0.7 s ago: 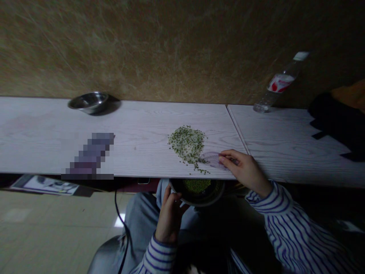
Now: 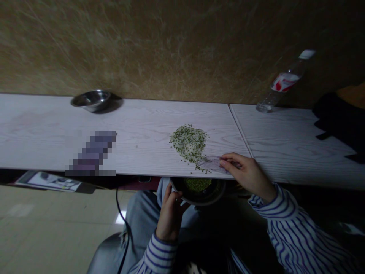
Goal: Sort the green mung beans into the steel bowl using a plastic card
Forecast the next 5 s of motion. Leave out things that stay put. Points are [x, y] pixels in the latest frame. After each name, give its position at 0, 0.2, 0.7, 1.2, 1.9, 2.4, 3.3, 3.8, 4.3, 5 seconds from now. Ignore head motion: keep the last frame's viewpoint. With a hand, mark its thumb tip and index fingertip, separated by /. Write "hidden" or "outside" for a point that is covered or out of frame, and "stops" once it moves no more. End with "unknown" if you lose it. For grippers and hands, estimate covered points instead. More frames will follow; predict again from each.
clear plastic protractor card: [216, 163] [214, 162] [210, 161] [208, 163] [214, 168] [210, 165] [199, 160] [188, 163] [192, 169] [195, 150]
steel bowl with mung beans: [199, 186] [199, 187] [198, 187] [198, 187] [201, 189] [197, 190] [188, 188] [184, 187] [187, 192] [194, 194]
left hand: [182, 190]/[179, 180] [182, 191]/[178, 180] [181, 191]/[178, 180] [181, 191]/[176, 181] [184, 193]/[181, 179] [180, 193]/[177, 181] [171, 192]/[168, 178] [167, 192]/[163, 177] [166, 196]/[165, 181] [174, 196]/[171, 182]
right hand: [220, 161]/[218, 160] [220, 161]/[217, 160] [216, 159]/[212, 159] [214, 162]/[211, 161] [220, 168]/[219, 167] [216, 165]/[214, 164] [204, 159]/[203, 159] [194, 160]/[191, 160] [199, 166]/[196, 166] [200, 147]/[197, 147]

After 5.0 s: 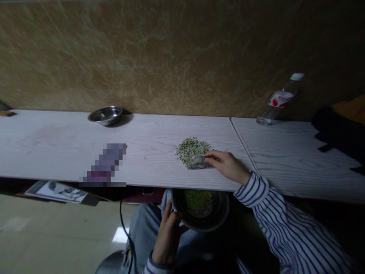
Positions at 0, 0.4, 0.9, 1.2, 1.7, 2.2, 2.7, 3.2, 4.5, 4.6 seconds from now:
clear plastic protractor card: [201, 162] [199, 151] [220, 143] [216, 147] [215, 154] [223, 152] [222, 157] [221, 166] [232, 170] [235, 172]
steel bowl with mung beans: [200, 206] [203, 204] [204, 205] [204, 205] [205, 206] [206, 206] [207, 206] stops
left hand: [181, 208]/[177, 194] [184, 206]/[179, 191] [186, 207]/[180, 191] [186, 208]/[181, 191] [186, 208]/[181, 191] [187, 208]/[182, 192] [188, 210]/[182, 192] [188, 211]/[183, 193] [190, 212]/[185, 195] [189, 212]/[185, 195]
right hand: [206, 159]/[202, 159] [205, 149]/[202, 149] [221, 140]/[224, 141] [219, 144]/[219, 145] [216, 152]/[217, 152] [224, 150]/[225, 150] [223, 155]/[225, 156] [222, 164]/[224, 164] [233, 167]/[236, 167] [237, 169]/[240, 169]

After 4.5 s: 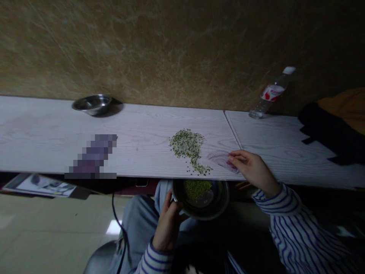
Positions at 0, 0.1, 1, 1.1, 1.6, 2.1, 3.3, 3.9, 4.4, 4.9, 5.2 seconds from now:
clear plastic protractor card: [224, 160] [226, 162] [223, 170] [223, 170] [221, 170] [219, 172] [216, 167] [215, 168] [210, 170] [211, 168] [213, 164]
right hand: [225, 157]/[227, 157] [228, 159]/[231, 159] [227, 168]/[228, 168] [227, 168]/[227, 168] [224, 168]/[225, 168] [224, 170]/[225, 170] [219, 164]/[218, 164] [218, 166]/[217, 165] [214, 167]/[212, 167] [216, 166]/[214, 165] [215, 162]/[214, 162]

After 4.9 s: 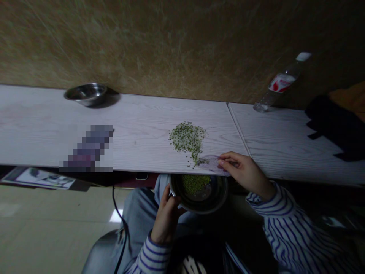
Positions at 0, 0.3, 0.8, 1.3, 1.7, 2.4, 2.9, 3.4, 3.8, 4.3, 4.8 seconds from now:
clear plastic protractor card: [213, 163] [215, 159] [208, 161] [201, 168] [206, 160] [203, 155] [206, 149] [197, 149] [195, 150] [195, 154] [193, 154]
left hand: [180, 196]/[177, 179] [180, 195]/[175, 178] [179, 194]/[174, 178] [178, 194]/[172, 177] [178, 194]/[173, 178] [176, 194]/[172, 179] [176, 193]/[172, 178] [174, 195]/[171, 179] [174, 195]/[171, 178] [174, 195]/[169, 178] [173, 195]/[168, 177]
right hand: [218, 161]/[216, 160] [217, 157]/[216, 157] [209, 159]/[208, 159] [207, 164]/[204, 164] [210, 158]/[208, 157] [207, 153]/[206, 154] [209, 146]/[207, 147] [203, 147]/[200, 146] [202, 147]/[197, 146] [202, 150]/[198, 149] [198, 151]/[195, 150]

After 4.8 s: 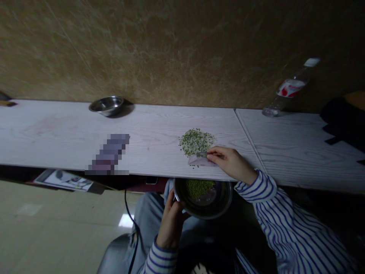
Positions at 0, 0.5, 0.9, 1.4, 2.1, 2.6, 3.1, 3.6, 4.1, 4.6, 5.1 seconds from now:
clear plastic protractor card: [202, 159] [198, 162] [199, 173] [229, 157] [218, 157] [203, 147] [212, 127] [207, 134] [208, 141] [211, 133] [198, 125]
pile of mung beans and rice: [197, 142] [197, 142] [197, 142] [197, 142] [197, 142] [194, 142] [196, 144] [196, 145] [198, 147] stops
right hand: [208, 156]/[204, 156] [203, 159]/[199, 159] [201, 169]/[198, 170] [231, 154]/[229, 153] [222, 152]/[218, 152] [206, 142]/[203, 142] [214, 125]/[213, 123] [209, 132]/[207, 130] [208, 140]/[206, 139] [211, 132]/[211, 130] [197, 122]/[199, 121]

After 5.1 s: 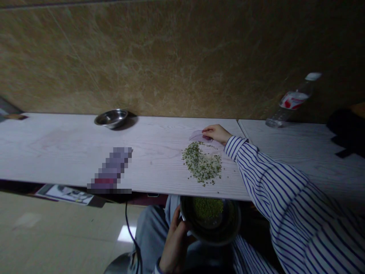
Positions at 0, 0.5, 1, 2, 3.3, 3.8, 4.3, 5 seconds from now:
clear plastic protractor card: [201, 137] [198, 144] [198, 154] [193, 149] [167, 146] [165, 157] [164, 163] [164, 176]
steel bowl with mung beans: [210, 218] [210, 218] [210, 218] [207, 218] [192, 218] [191, 219] [190, 218] [188, 218]
pile of mung beans and rice: [202, 163] [202, 164] [201, 165] [199, 171] [179, 183] stops
left hand: [190, 218]/[184, 200] [189, 219]/[183, 199] [190, 221]/[185, 200] [186, 226]/[181, 205] [170, 227]/[169, 208] [169, 227]/[168, 207] [168, 227]/[167, 208] [166, 229]/[165, 208]
right hand: [200, 135]/[201, 133] [198, 143]/[197, 142] [202, 151]/[199, 151] [198, 149]/[197, 147] [168, 147]/[170, 144] [168, 156]/[168, 153] [167, 161]/[166, 159] [165, 169]/[162, 170]

